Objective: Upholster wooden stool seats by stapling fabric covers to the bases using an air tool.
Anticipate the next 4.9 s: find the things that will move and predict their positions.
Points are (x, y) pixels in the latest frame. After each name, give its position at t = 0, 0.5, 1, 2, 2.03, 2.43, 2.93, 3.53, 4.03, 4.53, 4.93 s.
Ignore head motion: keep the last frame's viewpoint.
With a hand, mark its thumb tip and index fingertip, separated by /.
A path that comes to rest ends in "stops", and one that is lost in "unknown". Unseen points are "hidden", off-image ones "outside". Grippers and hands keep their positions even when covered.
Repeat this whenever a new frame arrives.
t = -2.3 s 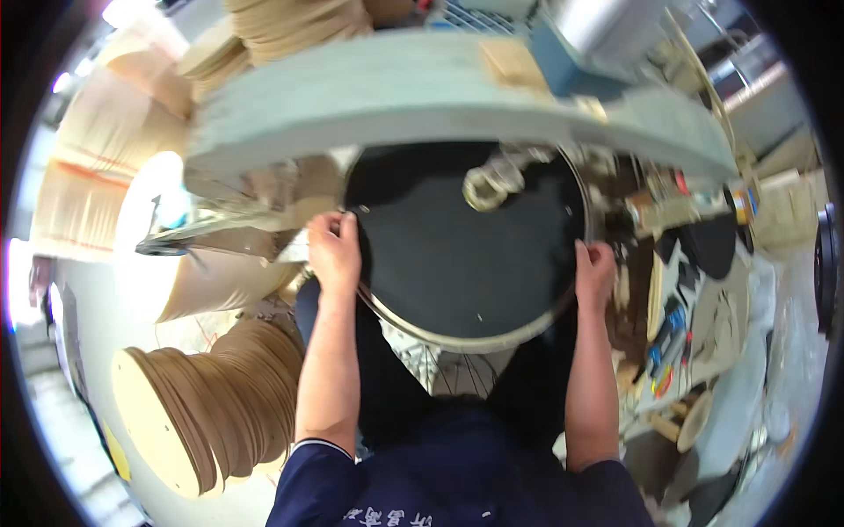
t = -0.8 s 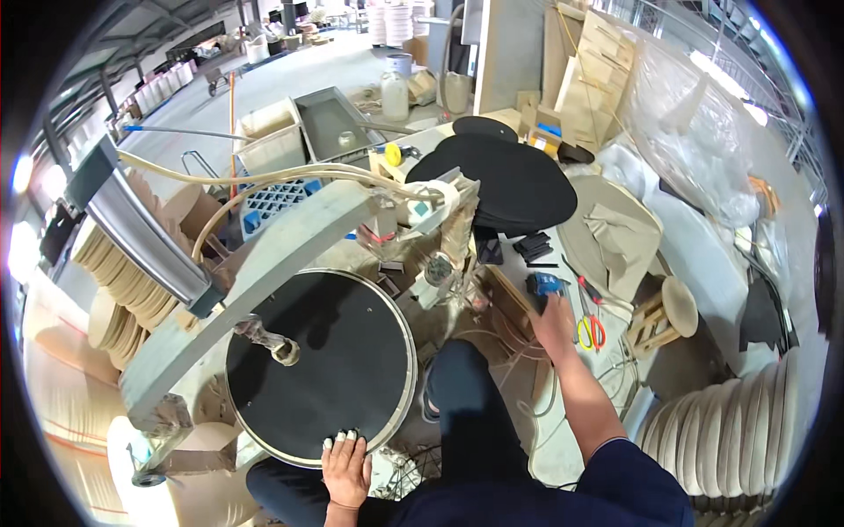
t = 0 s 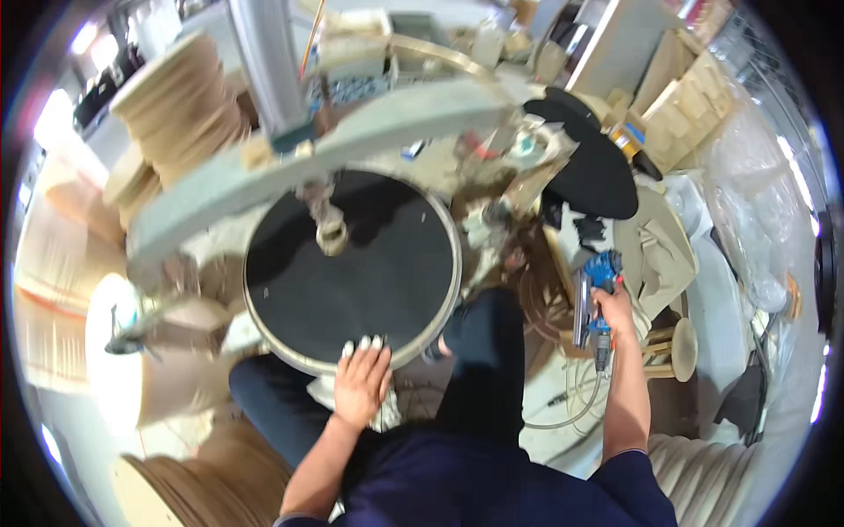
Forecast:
blue pneumatic staple gun: (597, 287) (453, 350) (435, 351) (521, 344) (519, 346) (484, 348) (487, 349) (495, 353) (480, 358) (444, 361) (432, 361)
left hand: (389, 374)/(387, 351) (393, 375)/(402, 349) (401, 374)/(409, 348) (443, 330)/(433, 298) (430, 330)/(423, 301) (290, 359)/(293, 333) (377, 376)/(373, 357) (390, 362)/(392, 349) (390, 366)/(395, 351) (394, 375)/(400, 355) (396, 382)/(404, 361)
right hand: (592, 290)/(594, 291) (446, 371)/(456, 374) (431, 372)/(442, 367) (512, 352)/(509, 348) (511, 353)/(508, 349) (480, 363)/(481, 356) (479, 368)/(480, 360) (483, 374)/(483, 368) (468, 382)/(477, 388) (437, 389)/(446, 385) (428, 385)/(440, 385)

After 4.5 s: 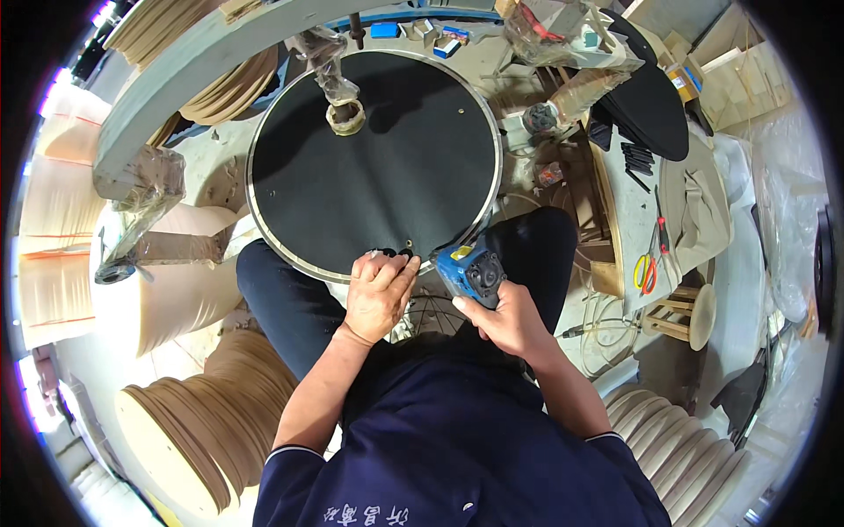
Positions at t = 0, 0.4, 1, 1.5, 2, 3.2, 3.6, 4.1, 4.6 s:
blue pneumatic staple gun: (471, 274) (459, 271) (504, 265) (502, 277) (495, 279) (458, 271) (456, 271) (519, 264) (534, 270)
left hand: (410, 283)/(419, 260) (411, 291)/(423, 268) (406, 280)/(403, 268) (383, 244)/(369, 218) (400, 270)/(397, 246) (403, 273)/(408, 262) (410, 281)/(416, 268) (423, 270)/(426, 259) (448, 236)/(452, 208)
right hand: (458, 305)/(468, 301) (448, 299)/(460, 300) (489, 286)/(488, 284) (486, 302)/(496, 317) (483, 306)/(491, 315) (446, 303)/(461, 304) (446, 302)/(459, 299) (503, 282)/(501, 278) (517, 287)/(518, 291)

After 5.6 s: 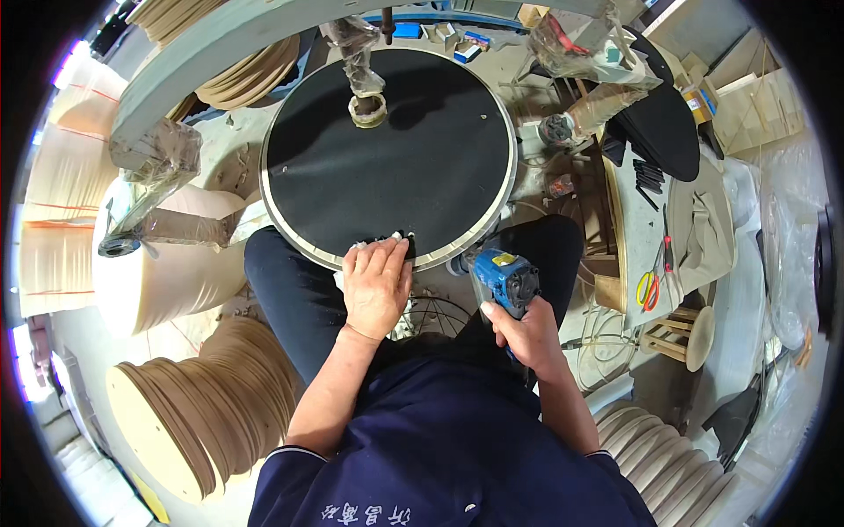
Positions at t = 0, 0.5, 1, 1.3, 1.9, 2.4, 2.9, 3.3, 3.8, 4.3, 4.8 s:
blue pneumatic staple gun: (502, 279) (505, 280) (493, 281) (473, 275) (460, 271) (509, 268) (506, 260) (505, 255) (496, 253) (486, 259) (475, 262)
left hand: (405, 264)/(407, 241) (410, 257)/(414, 247) (407, 267)/(415, 251) (410, 269)/(418, 252) (417, 278)/(423, 263) (433, 277)/(438, 257) (396, 267)/(401, 254) (399, 276)/(405, 256) (401, 281)/(408, 260) (416, 277)/(422, 257) (428, 281)/(434, 265)
right hand: (488, 307)/(492, 317) (490, 306)/(494, 318) (477, 307)/(484, 311) (457, 301)/(468, 310) (447, 297)/(460, 301) (490, 291)/(495, 295) (490, 284)/(493, 289) (489, 276)/(499, 287) (484, 276)/(480, 270) (472, 282)/(484, 293) (462, 288)/(473, 293)

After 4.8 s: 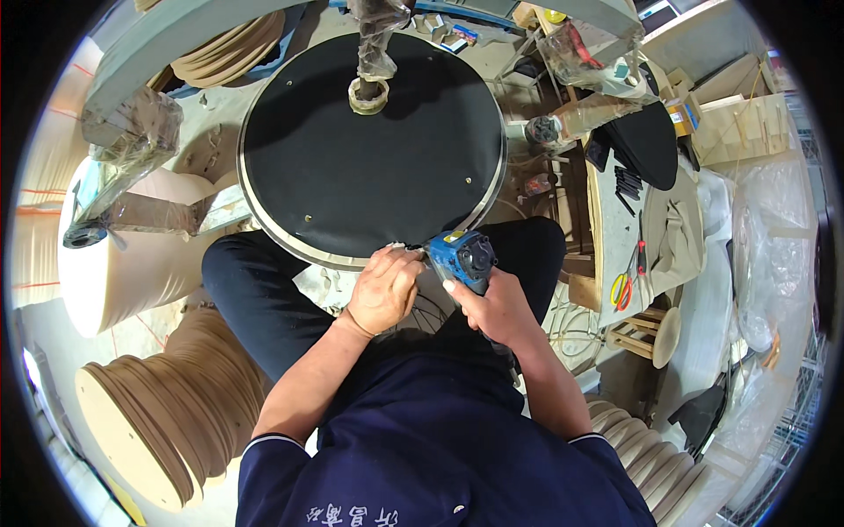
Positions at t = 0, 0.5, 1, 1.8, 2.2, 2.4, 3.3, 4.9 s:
blue pneumatic staple gun: (463, 260) (485, 247) (491, 244) (468, 256) (460, 257) (468, 256) (481, 266) (476, 271)
left hand: (412, 277)/(422, 261) (368, 265)/(365, 237) (379, 263)/(386, 249) (383, 284)/(398, 254) (400, 289)/(417, 258) (408, 293)/(426, 264) (344, 261)/(352, 246) (331, 267)/(338, 249)
right hand: (449, 286)/(459, 291) (469, 268)/(480, 279) (476, 262)/(486, 273) (455, 279)/(467, 290) (452, 283)/(464, 295) (455, 281)/(468, 293) (468, 287)/(475, 298) (460, 295)/(470, 305)

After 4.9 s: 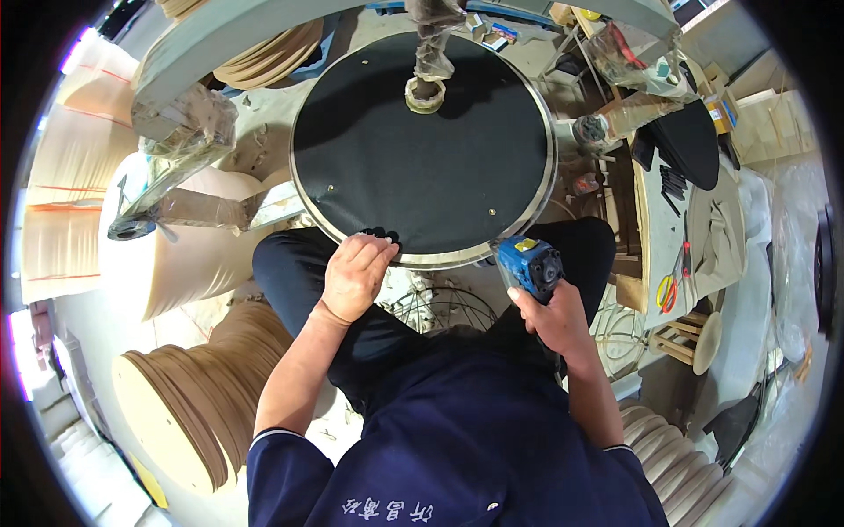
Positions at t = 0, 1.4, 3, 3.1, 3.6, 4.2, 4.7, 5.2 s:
blue pneumatic staple gun: (529, 269) (523, 254) (535, 250) (529, 255) (524, 258) (545, 263) (544, 248) (540, 269)
left hand: (386, 263)/(394, 246) (430, 281)/(441, 255) (433, 289)/(448, 262) (437, 291)/(453, 266) (461, 296)/(477, 279) (383, 266)/(390, 241) (422, 262)/(421, 236) (423, 268)/(427, 244)
right hand: (513, 293)/(522, 303) (513, 276)/(524, 288) (520, 275)/(531, 282) (515, 278)/(525, 287) (510, 283)/(524, 293) (533, 278)/(531, 285) (536, 260)/(545, 276) (525, 290)/(531, 303)

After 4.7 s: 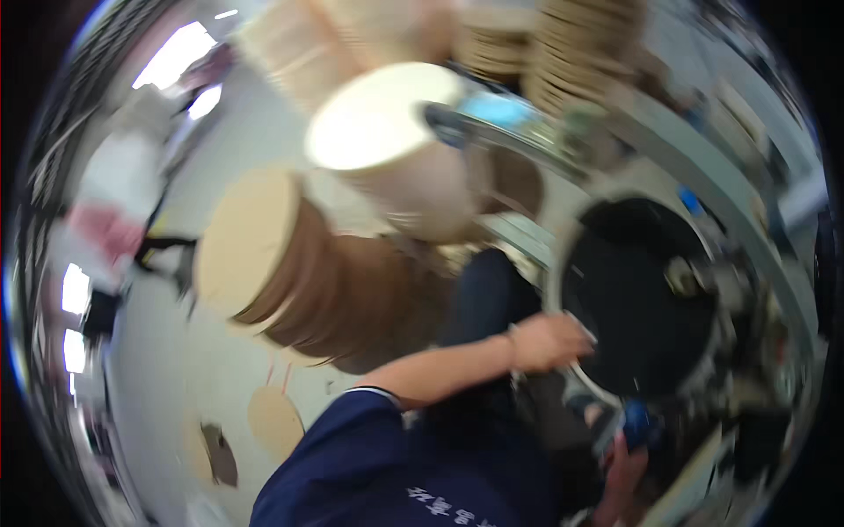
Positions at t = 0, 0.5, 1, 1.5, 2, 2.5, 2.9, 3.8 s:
blue pneumatic staple gun: (633, 428) (625, 437) (621, 440) (624, 438) (645, 435) (642, 429) (633, 427) (615, 421)
left hand: (571, 364)/(587, 349) (571, 369)/(590, 358) (573, 365)/(586, 363) (563, 371)/(583, 368) (554, 372)/(576, 369) (552, 374)/(576, 370) (559, 380)/(582, 376) (574, 407)/(600, 396)
right hand: (622, 430)/(615, 445) (607, 441)/(599, 452) (601, 445)/(595, 454) (605, 443)/(596, 456) (631, 436)/(624, 448) (629, 432)/(625, 443) (617, 432)/(612, 444) (598, 427)/(594, 445)

